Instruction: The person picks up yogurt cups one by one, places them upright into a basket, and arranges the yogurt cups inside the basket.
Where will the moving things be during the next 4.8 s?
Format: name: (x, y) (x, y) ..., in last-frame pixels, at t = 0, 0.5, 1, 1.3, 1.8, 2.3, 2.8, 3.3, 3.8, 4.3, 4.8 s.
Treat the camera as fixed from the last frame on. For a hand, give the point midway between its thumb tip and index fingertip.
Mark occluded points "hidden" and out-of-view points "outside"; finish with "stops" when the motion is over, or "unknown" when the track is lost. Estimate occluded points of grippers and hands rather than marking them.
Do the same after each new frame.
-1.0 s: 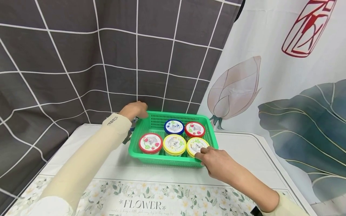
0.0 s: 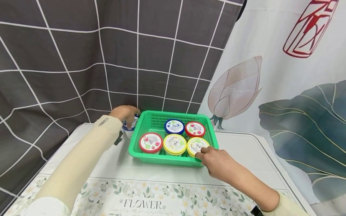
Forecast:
blue-lidded yogurt cup: (130, 127) (130, 127) (130, 126) (130, 125) (130, 125) (128, 124) (125, 124) (123, 121) (122, 118) (121, 116) (122, 113)
left hand: (136, 121) (137, 123) (138, 124) (138, 123) (138, 123) (137, 122) (132, 121) (130, 119) (128, 116) (127, 115) (128, 111)

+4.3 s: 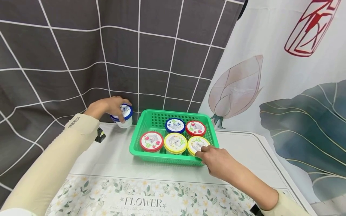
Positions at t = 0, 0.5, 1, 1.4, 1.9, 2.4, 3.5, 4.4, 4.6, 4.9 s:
blue-lidded yogurt cup: (122, 115) (123, 112) (126, 109) (129, 106) (135, 106) (144, 107) (152, 118) (154, 122) stops
left hand: (128, 113) (129, 110) (132, 107) (135, 104) (141, 105) (150, 105) (159, 116) (161, 120) stops

